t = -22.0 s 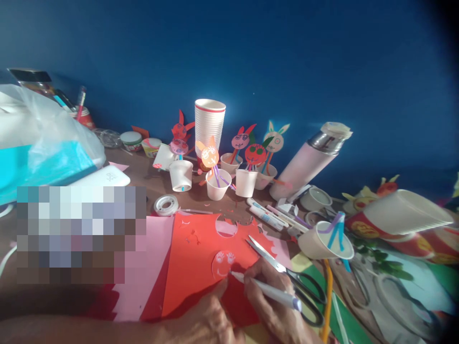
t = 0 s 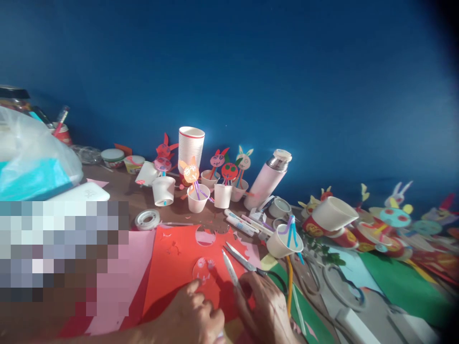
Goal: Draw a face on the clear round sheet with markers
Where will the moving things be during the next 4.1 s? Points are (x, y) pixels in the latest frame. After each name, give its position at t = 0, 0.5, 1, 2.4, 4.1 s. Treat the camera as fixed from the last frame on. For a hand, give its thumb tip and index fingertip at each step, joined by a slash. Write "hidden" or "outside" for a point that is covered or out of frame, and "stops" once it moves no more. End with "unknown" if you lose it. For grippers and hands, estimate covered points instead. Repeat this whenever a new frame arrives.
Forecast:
white marker pen: (232, 274) (254, 283) (252, 291) (242, 307) (245, 271)
purple marker cap: (220, 335) (216, 279) (215, 276) (219, 298) (230, 251)
left hand: (216, 337)/(213, 329) (223, 284)/(225, 288) (223, 286)/(221, 291) (221, 302)/(224, 310) (202, 342)/(212, 343)
right hand: (242, 286)/(241, 295) (259, 287)/(258, 297) (258, 294)/(258, 303) (247, 290)/(257, 325) (250, 283)/(242, 273)

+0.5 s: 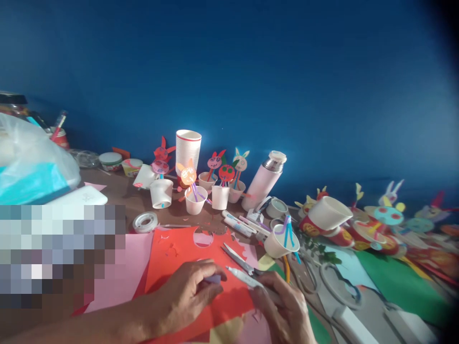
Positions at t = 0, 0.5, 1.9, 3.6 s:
white marker pen: (251, 282) (249, 290) (240, 307) (242, 271)
purple marker cap: (213, 279) (212, 276) (216, 298) (228, 251)
left hand: (220, 284)/(223, 288) (221, 285)/(218, 291) (218, 302)/(221, 309) (201, 343)/(210, 343)
right hand: (255, 286)/(255, 296) (255, 293)/(255, 302) (243, 289)/(255, 324) (247, 283)/(240, 273)

